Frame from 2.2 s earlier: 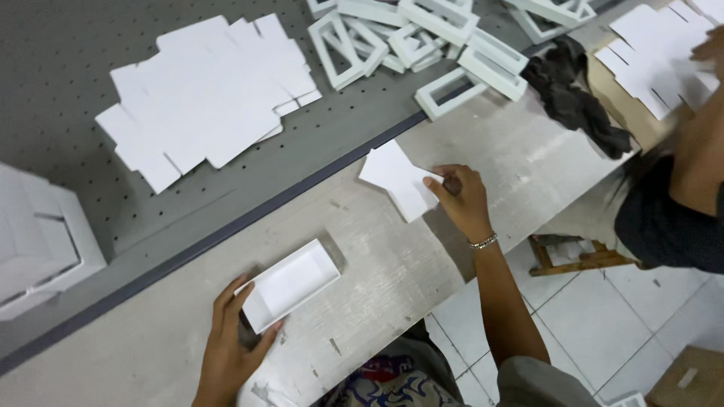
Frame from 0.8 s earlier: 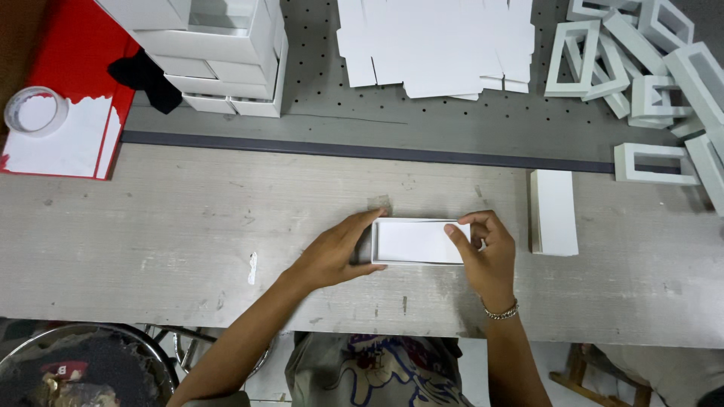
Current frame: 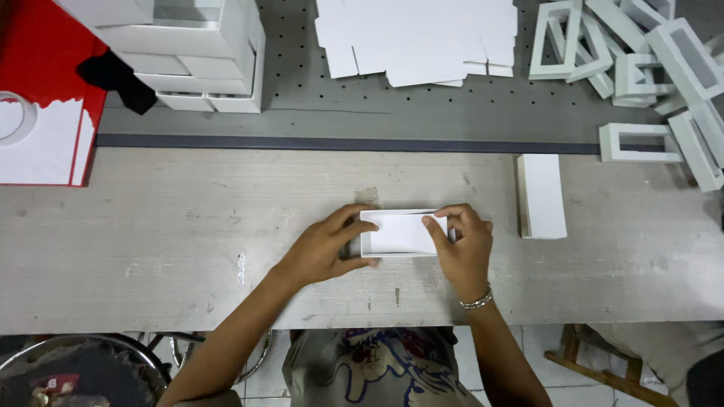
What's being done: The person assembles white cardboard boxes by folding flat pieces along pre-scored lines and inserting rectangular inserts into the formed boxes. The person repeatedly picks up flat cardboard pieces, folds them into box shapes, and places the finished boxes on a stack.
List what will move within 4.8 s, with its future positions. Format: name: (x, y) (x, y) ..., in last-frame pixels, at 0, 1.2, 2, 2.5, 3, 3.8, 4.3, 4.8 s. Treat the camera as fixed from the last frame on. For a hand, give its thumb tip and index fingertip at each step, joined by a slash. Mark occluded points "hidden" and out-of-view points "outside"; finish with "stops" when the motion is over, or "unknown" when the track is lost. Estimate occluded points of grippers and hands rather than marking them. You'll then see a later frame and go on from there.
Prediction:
white open cardboard box: (405, 233) (414, 229) (409, 230) (406, 227) (402, 233) (389, 226) (403, 237) (413, 240)
white rectangular card insert: (405, 233) (414, 231) (415, 230) (407, 229) (401, 234) (389, 226) (402, 238) (411, 242)
left hand: (371, 264)/(377, 230) (387, 243)/(402, 223) (440, 296)/(445, 241) (388, 258)/(399, 217) (372, 259)/(375, 203) (369, 253)/(367, 184) (379, 263)/(385, 210) (392, 276)/(394, 211)
right hand: (426, 220)/(437, 221) (433, 242)/(437, 221) (427, 254)/(440, 203) (432, 256)/(440, 220) (421, 284)/(420, 254) (404, 280)/(403, 277) (609, 135)/(650, 131) (654, 176)/(668, 183)

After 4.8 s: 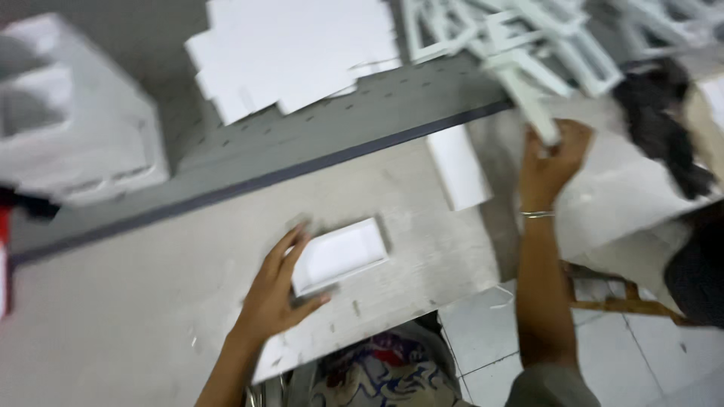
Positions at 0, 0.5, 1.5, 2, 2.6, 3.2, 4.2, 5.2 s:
white rectangular card insert: (337, 258) (338, 258) (321, 264) (321, 264) (321, 264) hidden hidden hidden
white rectangular foam frame: (528, 102) (584, 101) (339, 244) (321, 257) (324, 237) (322, 256) (324, 258) (334, 254)
white rectangular foam frame: (586, 62) (627, 76) (584, 97) stops
left hand: (328, 297)/(307, 236) (328, 297)/(308, 237) (302, 266)/(299, 233) (297, 301)/(267, 245) (320, 295)/(270, 258) (296, 296)/(273, 248) (294, 293)/(281, 251) (288, 285)/(292, 264)
right hand: (533, 124)/(546, 126) (577, 122)/(582, 158) (391, 261)/(372, 235) (375, 266)/(358, 218) (342, 281)/(339, 211) (357, 278)/(345, 226) (360, 267)/(345, 224) (371, 254)/(360, 240)

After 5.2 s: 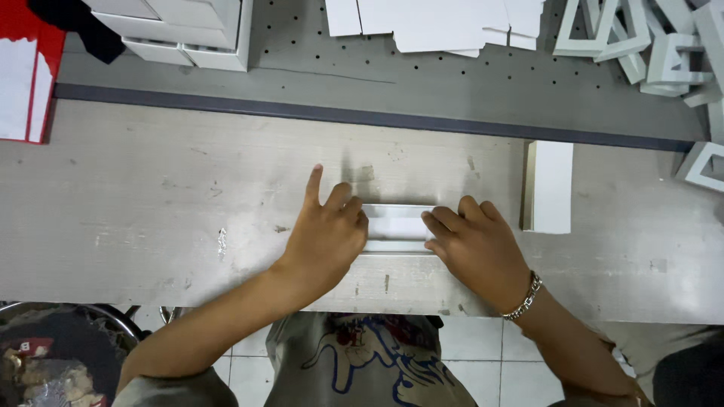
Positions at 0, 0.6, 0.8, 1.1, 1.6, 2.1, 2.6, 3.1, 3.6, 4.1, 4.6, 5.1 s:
white open cardboard box: (398, 228) (394, 230) (395, 230) (395, 221) (366, 161) outside outside stops
white rectangular foam frame: (398, 227) (396, 230) (397, 230) (394, 224) (366, 166) outside outside outside outside outside outside hidden
flat white die-cut cardboard sheet: (434, 11) (434, 11) (434, 11) (434, 11) (434, 11) (434, 11) (434, 11) (434, 11) outside outside outside (363, 176)
left hand: (340, 238)/(353, 220) (381, 234)/(391, 229) (388, 240)/(394, 228) (360, 241)/(363, 222) (353, 224)/(356, 209) outside outside (266, 117)/(227, 67) (346, 235)/(348, 207) (356, 238)/(361, 212) (394, 201)/(394, 151) (334, 237)/(360, 215)
right hand: (434, 242)/(428, 223) (413, 243)/(413, 234) (412, 247)/(409, 231) (414, 270)/(416, 202) (398, 244)/(383, 210) (389, 229)/(382, 195) (375, 235)/(370, 205) (443, 86)/(441, 56) (428, 68)/(430, 55) (449, 45)/(435, 38) (521, 48)/(525, 60) (405, 273)/(401, 287)

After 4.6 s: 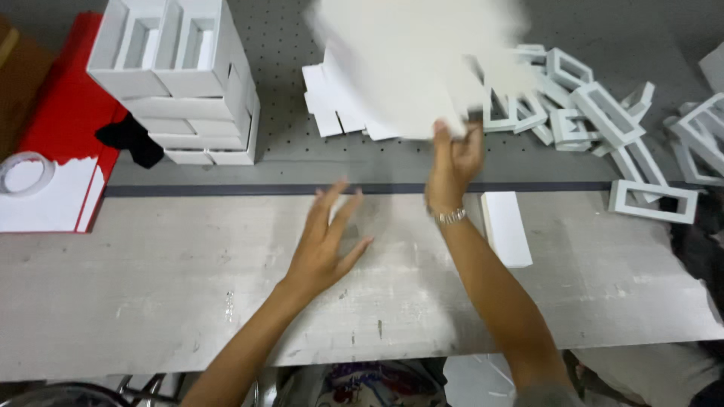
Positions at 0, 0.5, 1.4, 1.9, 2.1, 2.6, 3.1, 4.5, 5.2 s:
flat white die-cut cardboard sheet: (419, 57) (344, 217) (354, 233) (355, 231) (352, 229) (353, 230) (353, 233) (354, 234) (349, 227)
left hand: (371, 236)/(364, 195) (329, 284)/(350, 261) (327, 293)/(337, 261) (333, 253)/(324, 218) (336, 249)/(343, 235) (367, 325)/(350, 238) (367, 331)/(349, 237) (344, 282)/(349, 270) (351, 306)/(349, 266)
right hand: (439, 120)/(445, 127) (392, 303)/(391, 319) (416, 269)/(391, 260) (389, 245)/(404, 217) (387, 242)/(375, 230) (345, 306)/(351, 244) (355, 310)/(363, 252) (382, 274)/(382, 268) (390, 297)/(383, 267)

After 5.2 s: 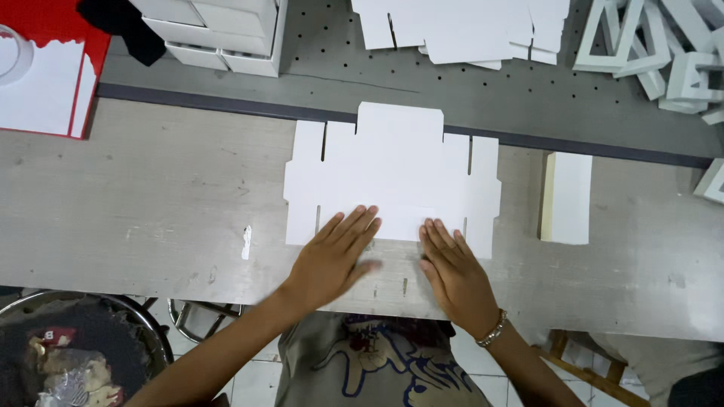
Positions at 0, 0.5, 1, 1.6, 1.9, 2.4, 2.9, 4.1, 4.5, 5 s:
flat white die-cut cardboard sheet: (393, 184) (388, 185) (387, 183) (389, 180) (389, 203) (421, 255) (411, 145) (396, 180) (393, 175) (398, 180)
left hand: (379, 268)/(380, 223) (368, 225)/(375, 211) (377, 199)/(397, 170) (387, 204)/(377, 141) (382, 238)/(393, 227) (366, 275)/(394, 270) (406, 270)/(414, 196) (361, 196)/(355, 185) (396, 225)/(389, 160) (393, 204)/(372, 139)
right hand: (422, 263)/(419, 229) (408, 236)/(408, 218) (408, 197)/(404, 160) (365, 194)/(367, 138) (436, 146)/(448, 108) (444, 182)/(429, 152) (440, 203)/(448, 186) (433, 199)/(443, 194) (419, 190)/(419, 152) (391, 204)/(395, 151)

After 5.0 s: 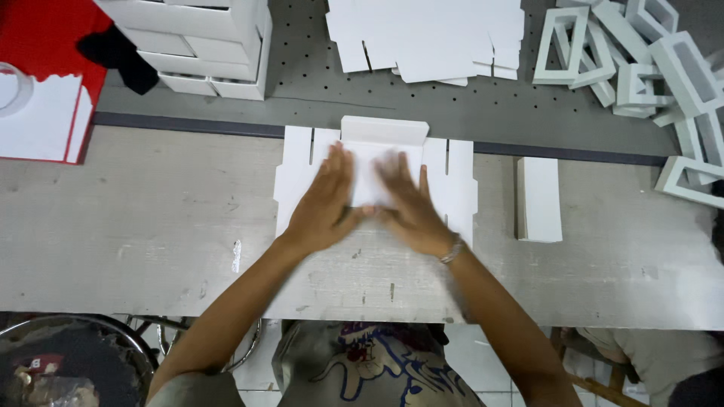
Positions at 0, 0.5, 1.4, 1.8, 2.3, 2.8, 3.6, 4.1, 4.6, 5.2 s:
flat white die-cut cardboard sheet: (377, 189) (374, 192) (376, 185) (374, 187) (374, 189) (372, 190) (371, 189) (373, 196) (371, 231) (396, 200)
left hand: (373, 211)/(351, 153) (342, 246)/(357, 233) (353, 219)/(362, 206) (369, 284)/(363, 219) (348, 268)/(359, 221) (358, 241)/(358, 219) (373, 229)/(371, 174) (377, 220)/(373, 177) (365, 260)/(376, 251) (354, 251)/(361, 222)
right hand: (371, 211)/(373, 163) (408, 256)/(396, 239) (402, 228)/(402, 205) (355, 272)/(367, 222) (390, 274)/(385, 232) (384, 236)/(379, 214) (384, 198)/(376, 165) (380, 214)/(377, 169) (432, 206)/(434, 164) (401, 329)/(373, 270)

